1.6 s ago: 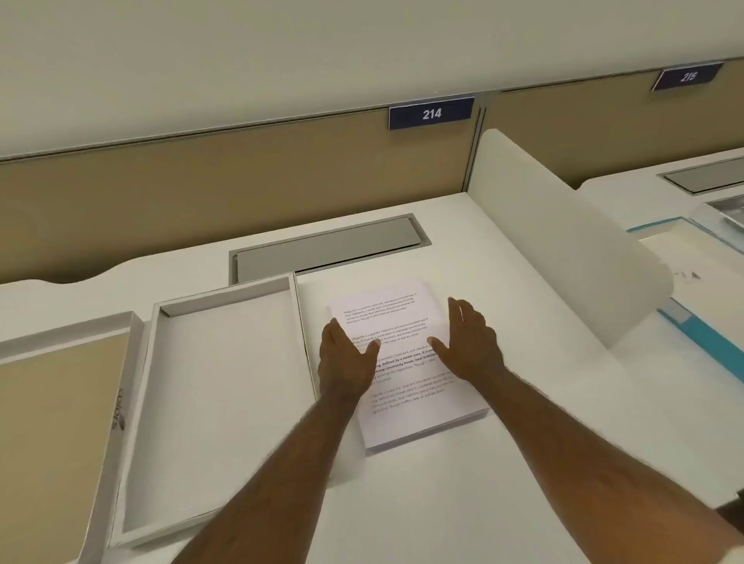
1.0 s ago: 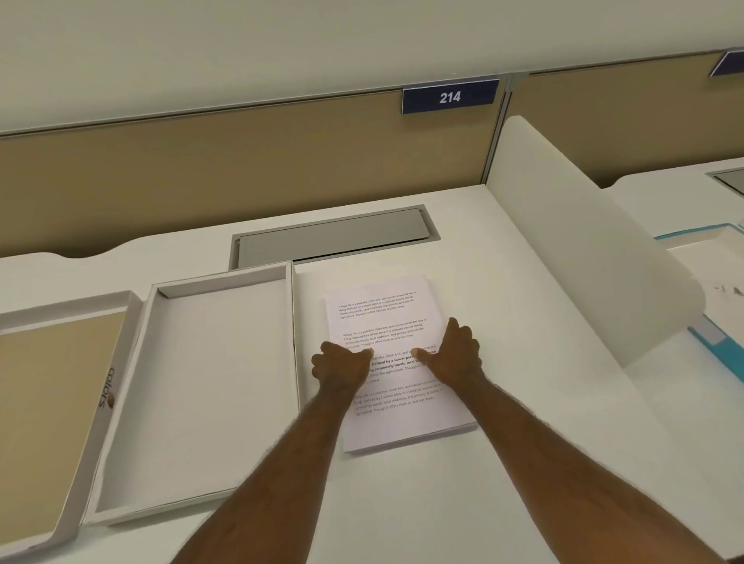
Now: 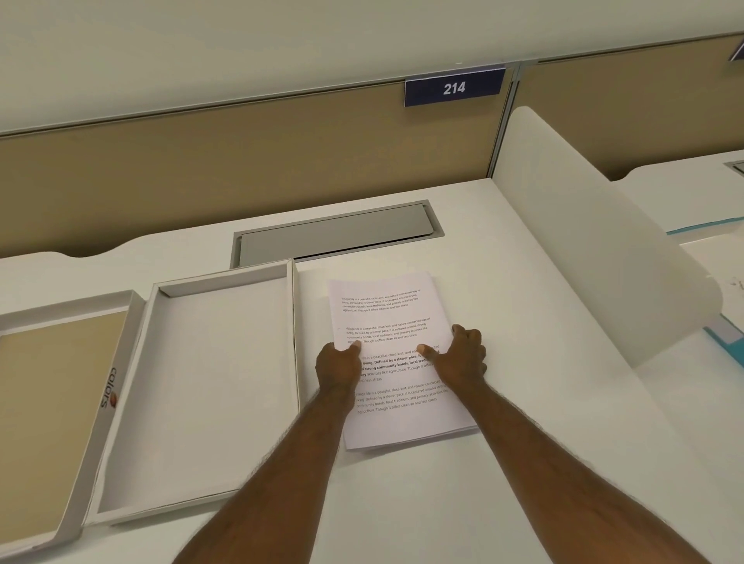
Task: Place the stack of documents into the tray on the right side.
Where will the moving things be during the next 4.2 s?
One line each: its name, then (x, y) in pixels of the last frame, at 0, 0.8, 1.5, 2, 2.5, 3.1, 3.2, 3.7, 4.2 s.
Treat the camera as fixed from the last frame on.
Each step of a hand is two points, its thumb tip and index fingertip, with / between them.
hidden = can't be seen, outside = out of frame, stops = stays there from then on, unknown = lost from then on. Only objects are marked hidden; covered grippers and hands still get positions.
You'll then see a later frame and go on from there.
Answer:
stack of printed documents: (395, 354) (401, 301) (395, 311) (383, 308) (266, 341) (214, 371) (215, 370) (219, 373) (216, 377)
left hand: (356, 344)/(351, 347) (352, 307)/(336, 296) (343, 311)/(329, 296) (326, 292)/(318, 293) (199, 330)/(198, 337) (166, 359)/(164, 367) (168, 360)/(165, 368) (169, 381)/(163, 372) (169, 399)/(165, 372)
right hand: (418, 345)/(455, 331) (442, 287)/(463, 275) (441, 313)/(466, 289) (435, 302)/(438, 295) (307, 322)/(311, 318) (253, 353)/(266, 346) (252, 354)/(266, 349) (245, 360)/(269, 349) (236, 362)/(281, 338)

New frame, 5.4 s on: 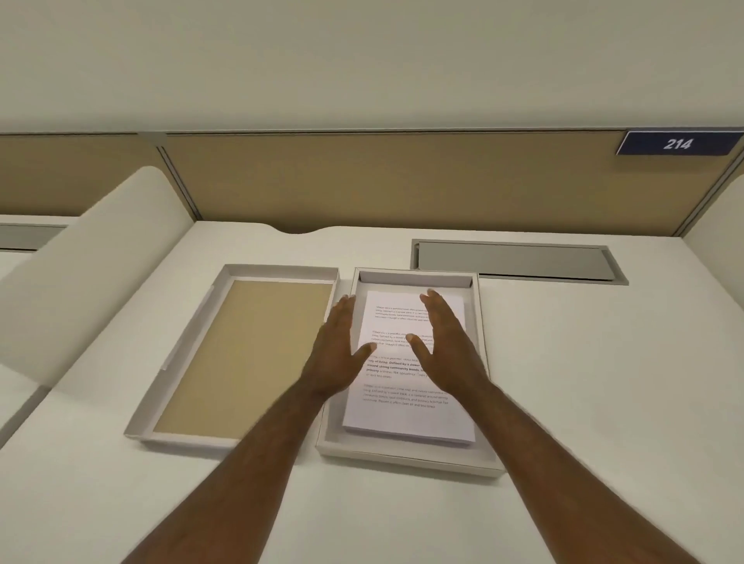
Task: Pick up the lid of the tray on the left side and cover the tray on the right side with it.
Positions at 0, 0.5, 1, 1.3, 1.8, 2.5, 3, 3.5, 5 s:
green and white cardboard lid: (250, 352) (250, 352) (256, 355) (258, 355) (261, 283) (325, 195) (421, 124) (399, 198) (413, 351)
left hand: (377, 339)/(355, 295) (260, 375)/(236, 336) (176, 384)/(160, 348) (157, 394)/(166, 368) (158, 327)/(161, 303) (297, 263)/(287, 241) (428, 292)/(389, 248) (327, 267)/(305, 252) (343, 335)/(339, 318)
right hand: (408, 333)/(422, 294) (332, 351)/(345, 308) (295, 371)/(320, 325) (308, 376)/(315, 330) (330, 314)/(323, 267) (364, 231)/(372, 209) (366, 191)/(423, 159) (487, 234)/(502, 170) (477, 318)/(486, 307)

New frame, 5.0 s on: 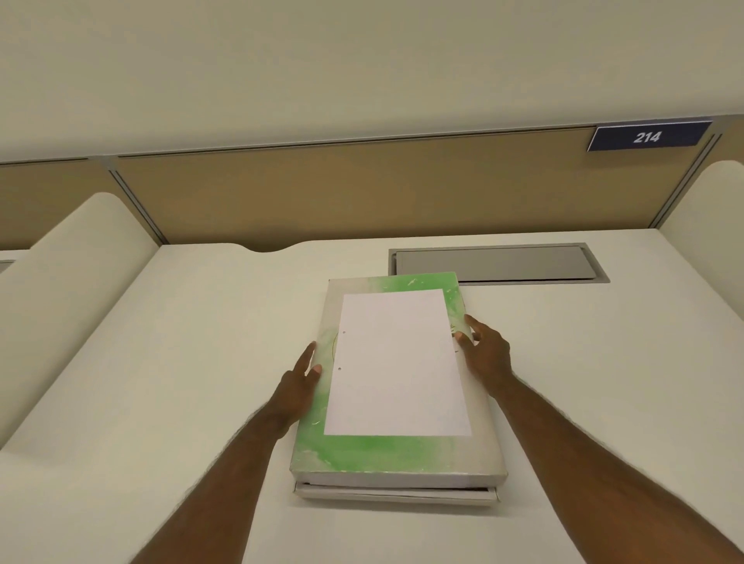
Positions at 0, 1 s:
left hand: (318, 363)/(314, 344) (349, 388)/(339, 355)
right hand: (459, 333)/(467, 320) (436, 370)/(445, 344)

